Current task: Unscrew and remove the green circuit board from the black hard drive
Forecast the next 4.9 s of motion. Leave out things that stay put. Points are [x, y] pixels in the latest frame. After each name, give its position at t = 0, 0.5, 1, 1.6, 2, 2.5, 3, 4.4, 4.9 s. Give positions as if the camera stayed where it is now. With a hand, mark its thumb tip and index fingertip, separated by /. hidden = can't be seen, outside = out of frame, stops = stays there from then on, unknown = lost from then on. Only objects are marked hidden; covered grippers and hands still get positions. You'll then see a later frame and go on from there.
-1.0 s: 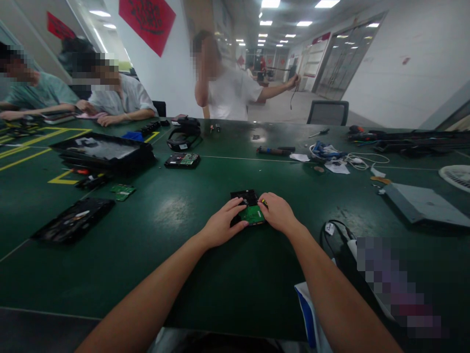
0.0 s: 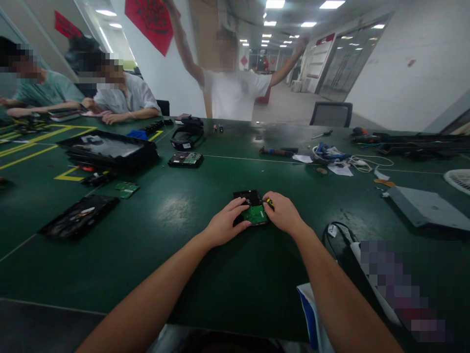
yellow and black screwdriver: [269, 203] [267, 205] [265, 204] [257, 207] [257, 207] [258, 207] [257, 207] [259, 211] [280, 187]
right hand: [267, 202]/[264, 201] [262, 204]/[261, 203] [262, 203]/[261, 204] [254, 207]/[254, 207] [254, 207]/[253, 207] [254, 207]/[254, 207] [254, 207]/[254, 207] [254, 209]/[254, 209] [276, 190]/[276, 174]

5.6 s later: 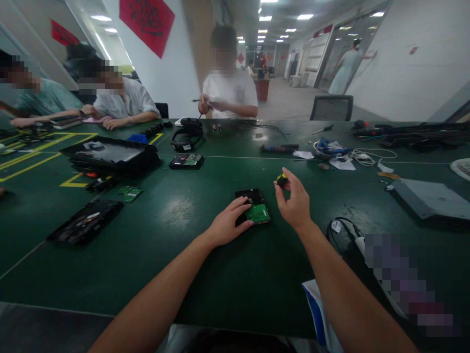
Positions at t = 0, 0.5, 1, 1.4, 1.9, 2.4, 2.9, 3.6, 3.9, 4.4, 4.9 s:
yellow and black screwdriver: [282, 180] [271, 186] [271, 186] [272, 186] [271, 187] [269, 187] [269, 187] [269, 187] [269, 188] [267, 188] [265, 187]
right hand: [277, 187]/[283, 168] [266, 193]/[273, 174] [266, 194]/[273, 175] [266, 194]/[274, 175] [265, 194]/[272, 176] [264, 195]/[271, 175] [264, 195]/[270, 175] [264, 196]/[269, 175] stops

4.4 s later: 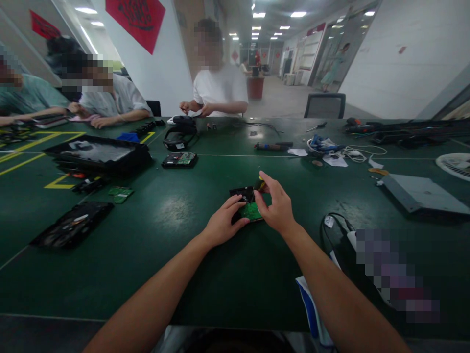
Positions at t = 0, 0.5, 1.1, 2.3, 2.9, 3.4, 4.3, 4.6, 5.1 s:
yellow and black screwdriver: [261, 185] [258, 184] [261, 184] [261, 180] [259, 177] [267, 179] [259, 176] [257, 178] [262, 176]
black hard drive with green circuit board: [246, 204] [245, 204] [245, 204] [247, 201] [249, 197] stops
left hand: [248, 219]/[248, 202] [248, 220]/[247, 203] [248, 220]/[247, 203] [248, 217]/[248, 200] [250, 211]/[249, 195] stops
right hand: [258, 193]/[260, 171] [257, 193]/[259, 172] [258, 192]/[262, 171] [260, 189]/[264, 170] [263, 177]/[258, 165] [272, 178]/[270, 171] [259, 174]/[254, 169] [258, 170]/[255, 169] [260, 170]/[262, 170]

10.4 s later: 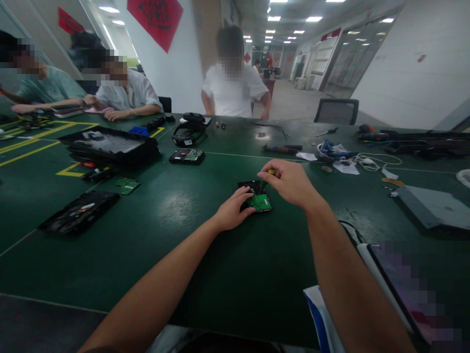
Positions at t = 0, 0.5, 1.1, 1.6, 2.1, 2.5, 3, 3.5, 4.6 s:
right hand: [262, 172]/[262, 175] [264, 171]/[267, 173] [265, 169]/[262, 171] [266, 167]/[261, 171] [266, 168]/[265, 170] [268, 167]/[260, 165] [266, 168]/[262, 171] [268, 169]/[269, 171] [273, 164]/[266, 166]

